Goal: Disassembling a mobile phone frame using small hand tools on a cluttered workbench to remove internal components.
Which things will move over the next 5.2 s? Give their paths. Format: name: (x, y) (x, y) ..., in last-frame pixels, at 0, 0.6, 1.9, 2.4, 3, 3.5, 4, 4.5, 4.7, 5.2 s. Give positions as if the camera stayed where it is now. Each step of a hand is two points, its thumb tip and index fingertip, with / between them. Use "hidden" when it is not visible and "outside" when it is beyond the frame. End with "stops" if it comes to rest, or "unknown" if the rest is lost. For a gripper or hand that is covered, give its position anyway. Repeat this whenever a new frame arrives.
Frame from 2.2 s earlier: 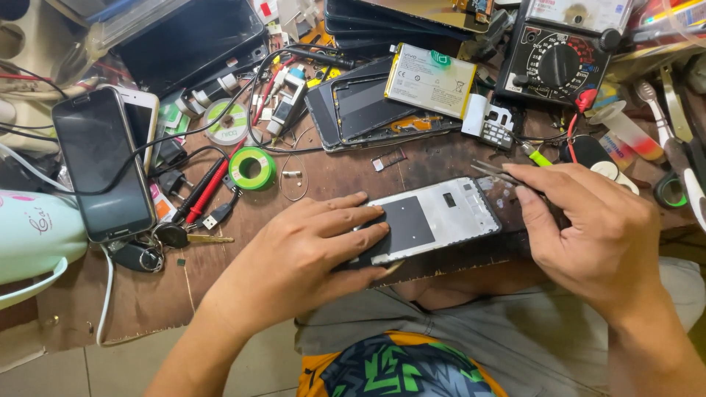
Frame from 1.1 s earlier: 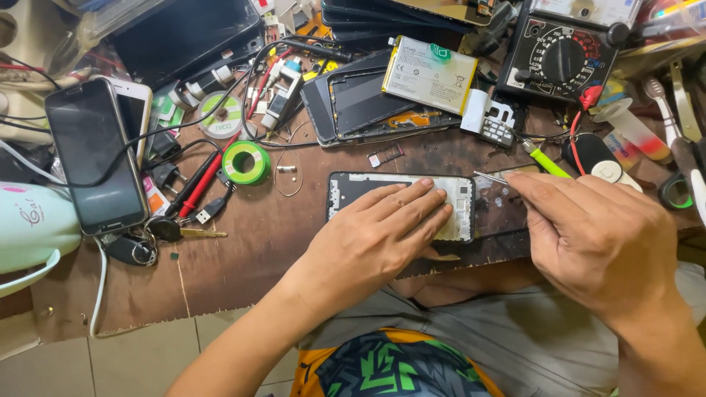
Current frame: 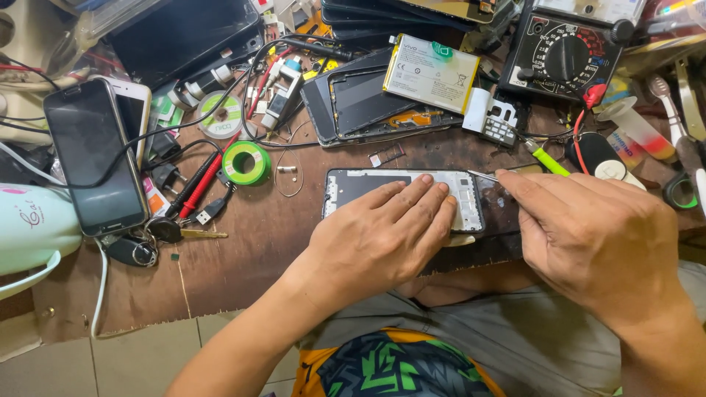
metal tweezers: (507, 183) (507, 184) (495, 175) (465, 173) (464, 170) (469, 172) (409, 176) (436, 173) (459, 172) (403, 171)
left hand: (444, 224)/(451, 202) (448, 228)/(451, 202) (448, 235)/(452, 208) (446, 232)/(449, 210) (439, 236)/(449, 208) (441, 240)/(449, 209) (432, 235)/(433, 223) (434, 238)/(449, 211) (438, 237)/(448, 213) (438, 232)/(423, 241)
right hand: (537, 192)/(505, 177) (537, 193)/(507, 180) (526, 183)/(483, 167) (484, 187)/(448, 167) (489, 186)/(449, 164) (496, 195)/(457, 167) (429, 202)/(391, 170) (466, 192)/(420, 170) (488, 201)/(448, 165) (423, 203)/(384, 166)

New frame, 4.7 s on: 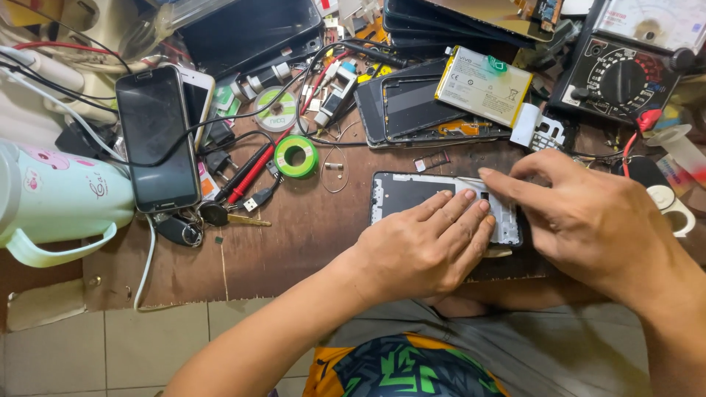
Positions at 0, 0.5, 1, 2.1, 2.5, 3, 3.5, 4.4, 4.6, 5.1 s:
black and silver phone frame: (447, 208) (441, 207) (443, 207) (442, 206) (440, 206) (441, 204) (457, 212) (467, 198) (470, 201) (483, 205)
metal tweezers: (500, 184) (445, 178) (454, 181) (452, 180) (429, 177) (430, 177) (560, 194) (545, 232) (559, 209) (551, 192)
left hand: (480, 244)/(490, 222) (482, 239)/(463, 247) (484, 243)/(477, 236) (482, 239)/(476, 235) (480, 245)/(460, 255) (480, 240)/(460, 254) (499, 253)/(502, 232) (412, 203)/(427, 197) (413, 206)/(428, 197) (418, 203)/(423, 194)
right hand: (526, 215)/(490, 176) (462, 211)/(427, 172) (469, 212)/(432, 174) (467, 221)/(434, 176) (447, 182)/(400, 172) (451, 184)/(411, 167) (561, 197)/(542, 181) (505, 265)/(520, 209) (561, 221)/(547, 185) (546, 197)/(542, 173)

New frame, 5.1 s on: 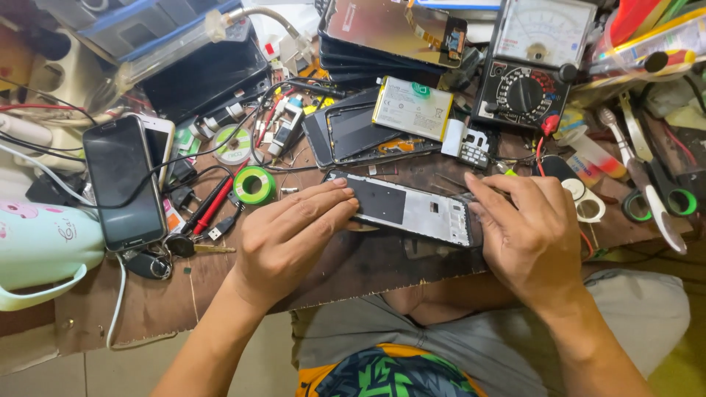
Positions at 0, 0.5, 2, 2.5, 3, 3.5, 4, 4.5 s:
black and silver phone frame: (403, 210) (438, 201) (382, 171) (399, 188) (373, 163) (386, 180) (387, 155) (402, 173)
white and brown toothbrush: (638, 173) (638, 173) (677, 176) (446, 155) (505, 186) (420, 154) (537, 169) (453, 143)
left hand: (348, 213)/(353, 206) (389, 202)/(389, 191) (382, 191)/(332, 96) (403, 213)/(358, 110) (368, 188)/(320, 106) (382, 206)/(339, 117) (355, 180)/(322, 123) (376, 189)/(343, 127)
right hand: (477, 197)/(468, 177) (499, 231)/(479, 208) (678, 194)/(698, 170) (449, 161)/(452, 144) (511, 187)/(510, 177) (424, 159)/(421, 148) (538, 172)/(545, 160) (462, 145)/(462, 131)

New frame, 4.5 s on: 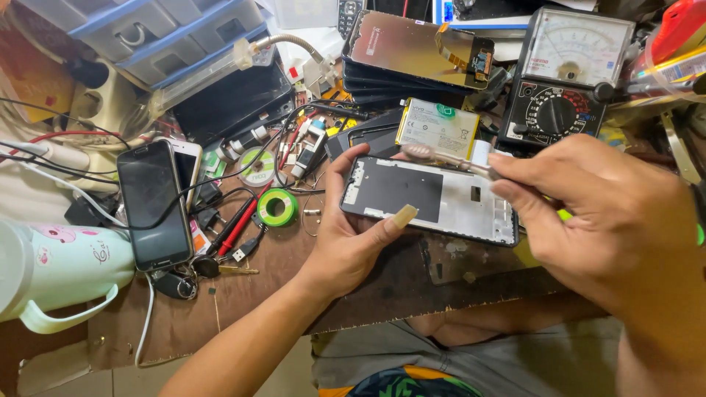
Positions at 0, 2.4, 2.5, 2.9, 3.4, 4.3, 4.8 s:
black and silver phone frame: (430, 201) (426, 200) (426, 200) (390, 173) (416, 238) (419, 246) (413, 247)
metal tweezers: (530, 232) (530, 232) (530, 232) (510, 228) (571, 246) (369, 262) (306, 249)
white and brown toothbrush: (485, 172) (689, 176) (689, 176) (689, 176) (689, 176) hidden hidden
left hand: (404, 218)/(369, 152) (394, 223)/(368, 160) (398, 224)/(365, 158) (371, 206)/(321, 151) (416, 269)/(349, 193) (423, 294)/(368, 224) (410, 291)/(370, 232)

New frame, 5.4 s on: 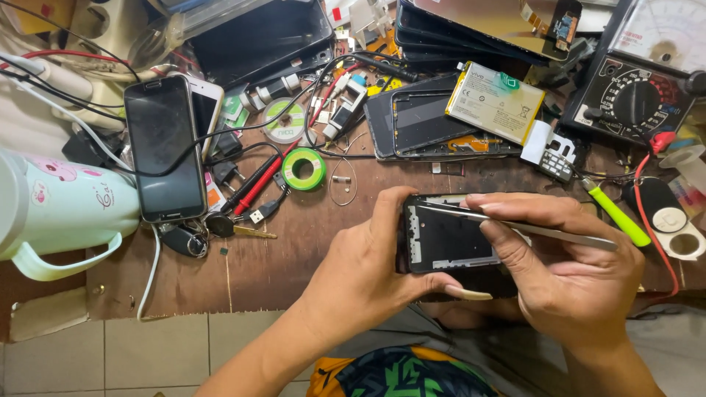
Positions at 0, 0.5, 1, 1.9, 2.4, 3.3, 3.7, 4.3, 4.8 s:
black and silver phone frame: (474, 232) (485, 222) stops
metal tweezers: (516, 225) (535, 220) (515, 230) (518, 224) (513, 220) (513, 221) (511, 218) (512, 221) (508, 223)
left hand: (457, 284)/(411, 201) (464, 264)/(413, 171) (434, 264)/(428, 246) (415, 257)/(425, 250) (415, 257)/(425, 249) (411, 258)/(425, 251) (416, 252)/(424, 251) (409, 249)/(422, 252) (409, 248)/(421, 251)
right hand: (486, 219)/(488, 212) (506, 211)/(511, 205) (487, 221)/(482, 221) (466, 208)/(461, 204) (465, 204)/(460, 202) (469, 194)/(460, 194) (464, 195)/(459, 195) (464, 198)/(459, 202) (462, 203)/(459, 204)

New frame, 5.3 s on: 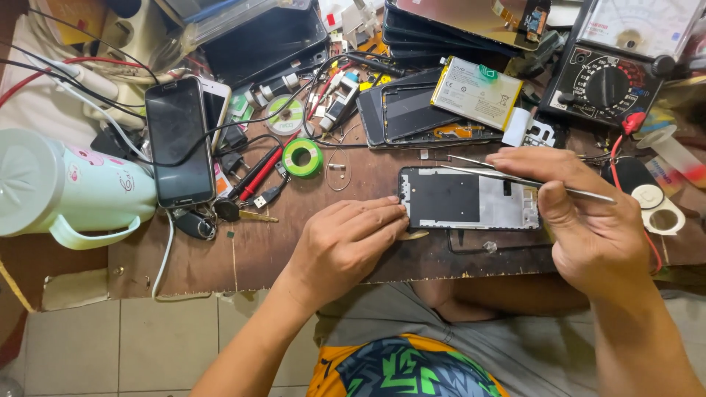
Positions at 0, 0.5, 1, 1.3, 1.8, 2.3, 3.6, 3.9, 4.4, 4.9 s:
metal tweezers: (529, 182) (503, 202) (486, 191) (461, 175) (456, 176) (456, 177) stops
right hand: (544, 183)/(502, 165) (511, 207)/(506, 192) (493, 202)/(480, 186) (465, 174)/(453, 173) (457, 178)/(438, 172) (462, 183)/(438, 173) (465, 182)/(438, 178) stops

